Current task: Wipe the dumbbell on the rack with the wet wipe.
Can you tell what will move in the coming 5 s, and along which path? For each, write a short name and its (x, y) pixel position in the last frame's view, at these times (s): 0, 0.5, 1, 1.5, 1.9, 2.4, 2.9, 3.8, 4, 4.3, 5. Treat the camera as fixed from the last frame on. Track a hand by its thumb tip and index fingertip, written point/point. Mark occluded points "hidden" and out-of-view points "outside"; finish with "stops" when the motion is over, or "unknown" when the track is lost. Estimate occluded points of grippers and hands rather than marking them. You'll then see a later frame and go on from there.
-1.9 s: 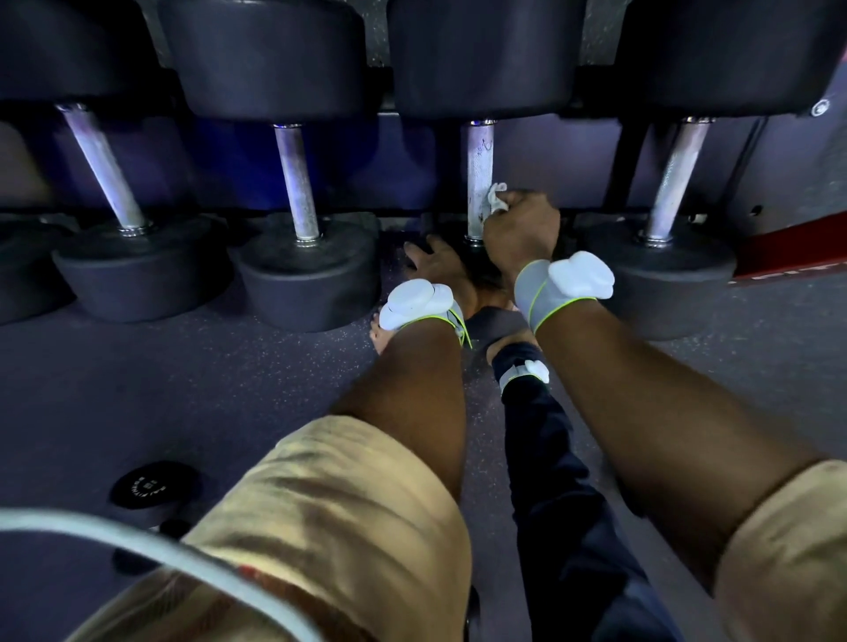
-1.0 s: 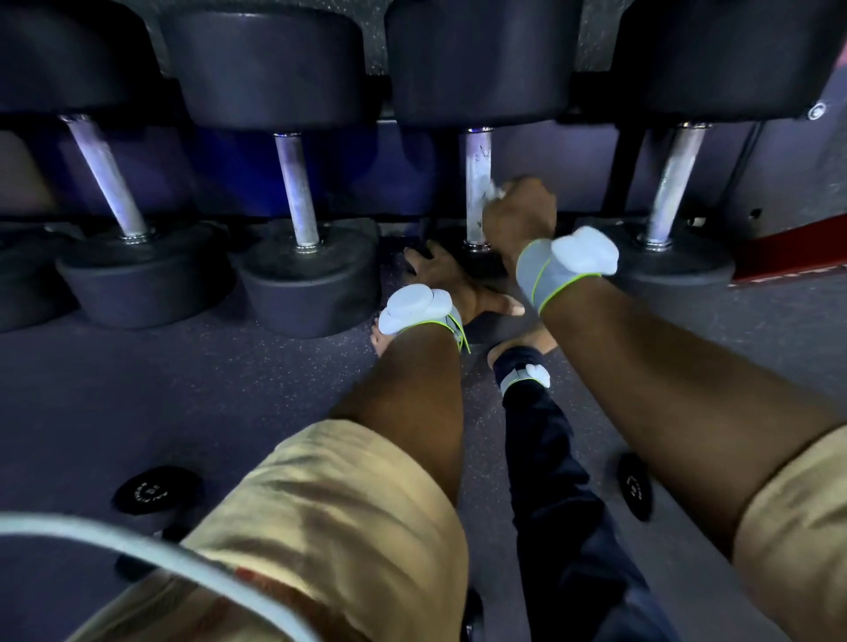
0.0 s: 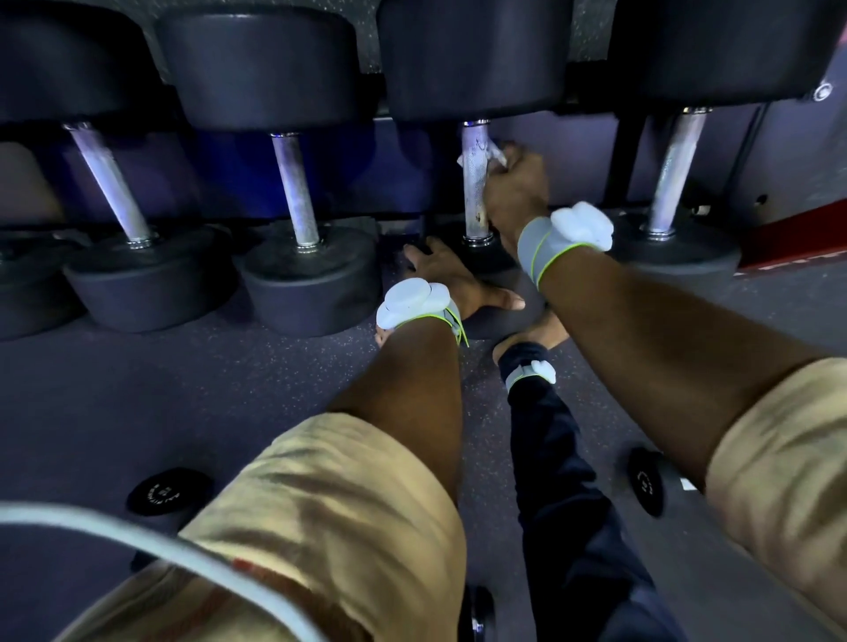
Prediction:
white wet wipe: (482, 156) (451, 162) (480, 204) (475, 215) (471, 216) (478, 187) (471, 217) (468, 206) (464, 189) (461, 182) (519, 156)
left hand: (522, 305)/(434, 246) (522, 306)/(433, 246) (522, 308)/(430, 245) (490, 246)/(439, 223) (451, 220)/(447, 212) (464, 216)/(452, 193) (447, 212)/(436, 187) (513, 274)/(434, 218) (510, 271)/(430, 214) (510, 271)/(428, 213) (512, 270)/(436, 211)
right hand: (487, 178)/(487, 181) (473, 174)/(447, 158) (501, 231)/(458, 221) (484, 206)/(484, 204) (480, 209)/(490, 197) (479, 201)/(493, 206) (461, 239)/(456, 199) (468, 200)/(459, 192) (464, 184)/(463, 176) (470, 172)/(462, 163) (536, 137)/(538, 135)

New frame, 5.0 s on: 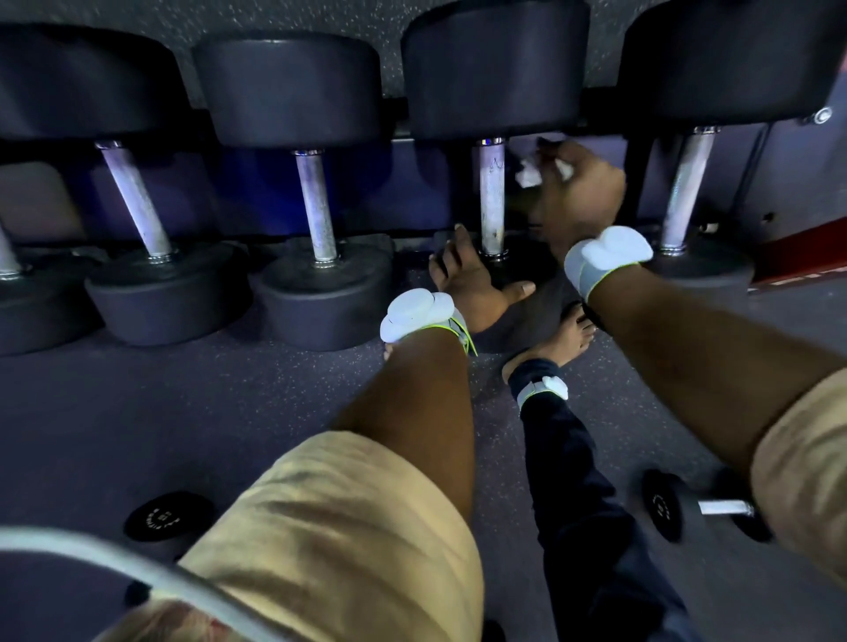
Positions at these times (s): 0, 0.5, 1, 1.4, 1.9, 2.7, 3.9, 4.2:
white wet wipe: (535, 173) (517, 163) (730, 226) (709, 213) (695, 230) hidden (712, 211) (700, 226)
left hand: (530, 282)/(453, 226) (516, 278)/(457, 224) (660, 273)/(620, 225) (730, 312)/(614, 243) (719, 313)/(616, 247) (723, 314)/(611, 242) stops
right hand: (552, 155)/(553, 154) (509, 157)/(499, 173) (718, 233)/(730, 232) (712, 219)/(709, 218) (690, 241)/(686, 248) (668, 241)/(663, 243) (717, 208)/(695, 219) (715, 209)/(699, 217)

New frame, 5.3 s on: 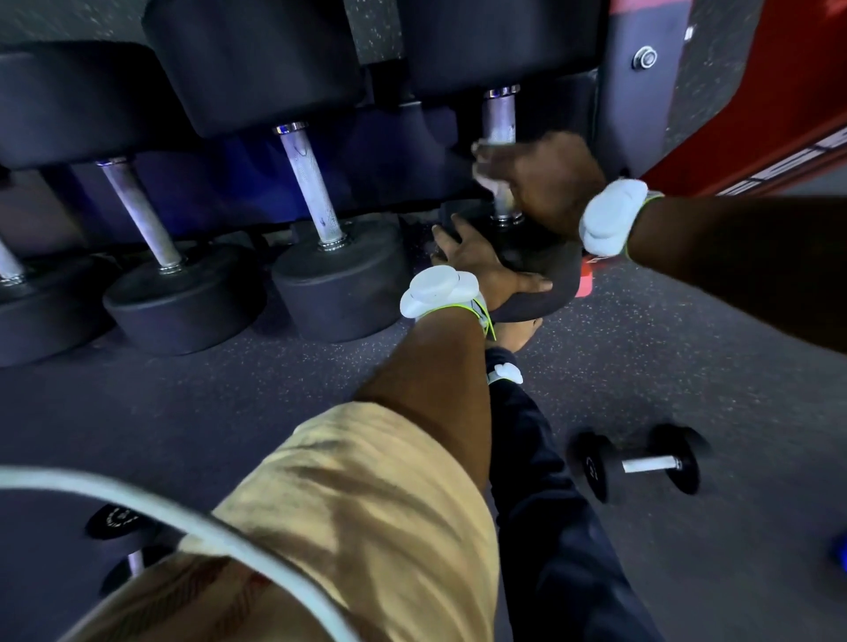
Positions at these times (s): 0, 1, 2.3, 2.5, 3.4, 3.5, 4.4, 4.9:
white wet wipe: (487, 175) hidden (479, 131) (464, 138) hidden hidden hidden hidden
left hand: (549, 285)/(451, 218) (518, 254)/(456, 214) (533, 279)/(444, 214) (481, 204)/(415, 160) unknown
right hand: (491, 182)/(471, 167) (515, 100)/(517, 111) (498, 161)/(492, 158) (478, 132)/(449, 131) unknown

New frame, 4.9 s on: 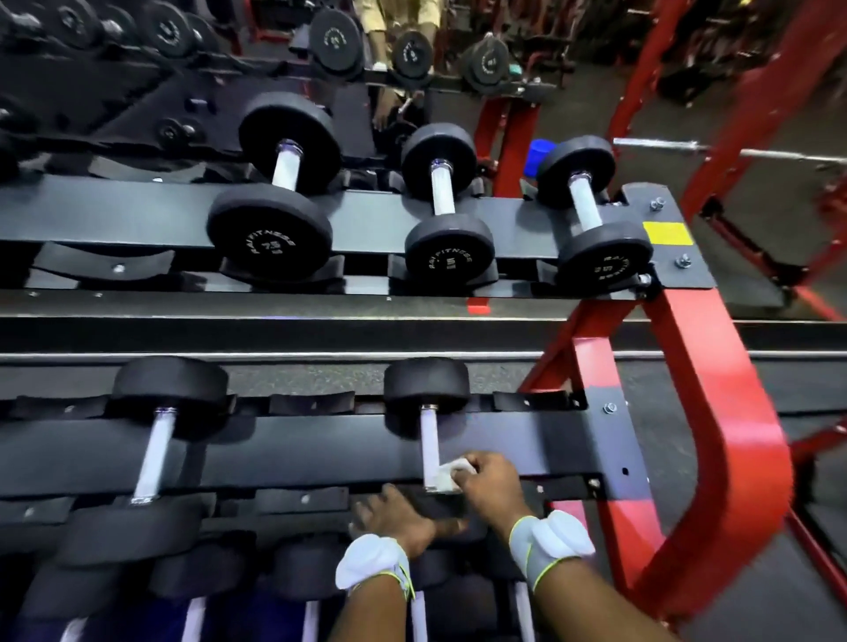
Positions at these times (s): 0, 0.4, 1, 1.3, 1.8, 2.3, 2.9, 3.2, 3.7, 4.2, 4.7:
white wet wipe: (451, 475) (466, 451) (449, 472) (445, 474) (446, 471) (446, 472) (447, 471) (415, 456) (423, 488) (423, 487) (418, 434)
right hand: (457, 479)/(453, 479) (468, 455)/(466, 454) (449, 475)/(446, 480) (447, 477)/(445, 479) (447, 478)/(446, 481) (449, 471)/(449, 475) (448, 476)/(448, 483) (434, 462)/(412, 456) (435, 479)/(424, 480) (434, 481)/(414, 483) (433, 436)/(413, 429)

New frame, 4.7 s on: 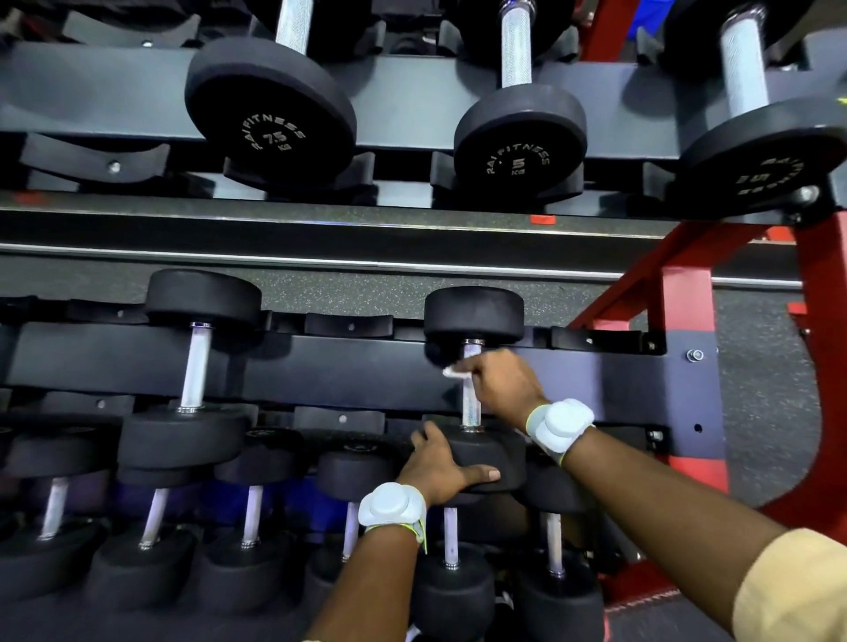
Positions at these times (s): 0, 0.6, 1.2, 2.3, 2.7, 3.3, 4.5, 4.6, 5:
white wet wipe: (457, 373) (461, 422) (462, 407) hidden hidden (481, 372) (462, 402) (463, 368) (471, 348)
right hand: (474, 378)/(451, 367) (477, 417)/(453, 414) (482, 411)/(453, 404) (484, 412)/(489, 409) (475, 412)/(483, 410) (483, 386)/(479, 383) (498, 406)/(457, 402) (489, 390)/(456, 382) (492, 369)/(463, 358)

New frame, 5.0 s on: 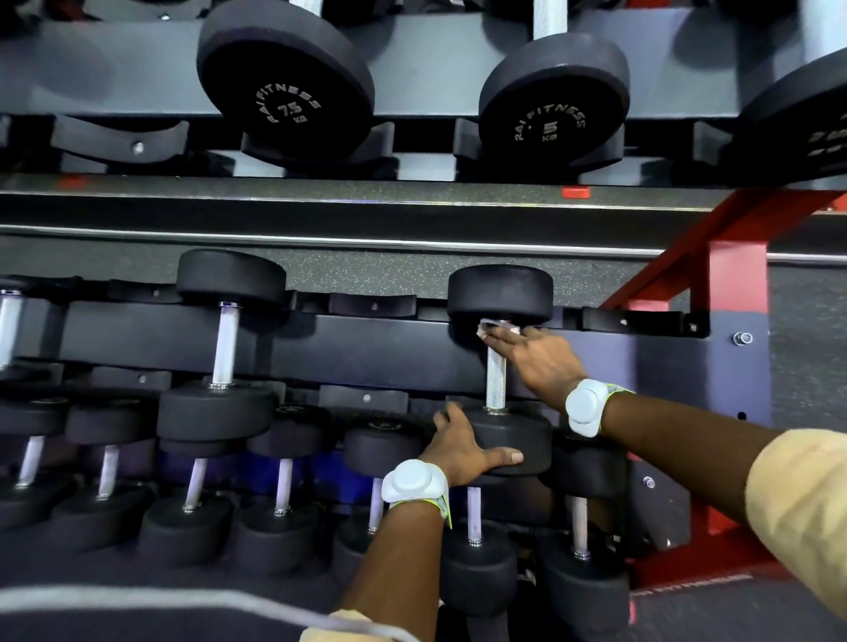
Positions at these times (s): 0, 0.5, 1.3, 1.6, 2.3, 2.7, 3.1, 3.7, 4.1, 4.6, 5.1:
white wet wipe: (495, 328) (495, 326) (503, 329) (494, 338) (487, 371) (404, 413) (256, 494) (93, 436) (149, 374) (189, 382) hidden
left hand: (525, 456)/(456, 403) (522, 457)/(457, 405) (519, 456)/(449, 400) (521, 458)/(459, 407) (484, 402)/(440, 366) (391, 409)/(396, 404) (232, 504)/(245, 494) (58, 452)/(67, 445) (125, 385)/(126, 377) (208, 425)/(172, 377) (206, 425)/(177, 374)
right hand: (517, 351)/(487, 339) (521, 348)/(489, 330) (500, 330)/(501, 337) (511, 333)/(503, 341) (491, 375)/(484, 363) (418, 408)/(400, 403) (279, 472)/(265, 479) (107, 443)/(112, 444) (151, 371)/(152, 370) (195, 380)/(196, 379) (190, 369)/(201, 367)

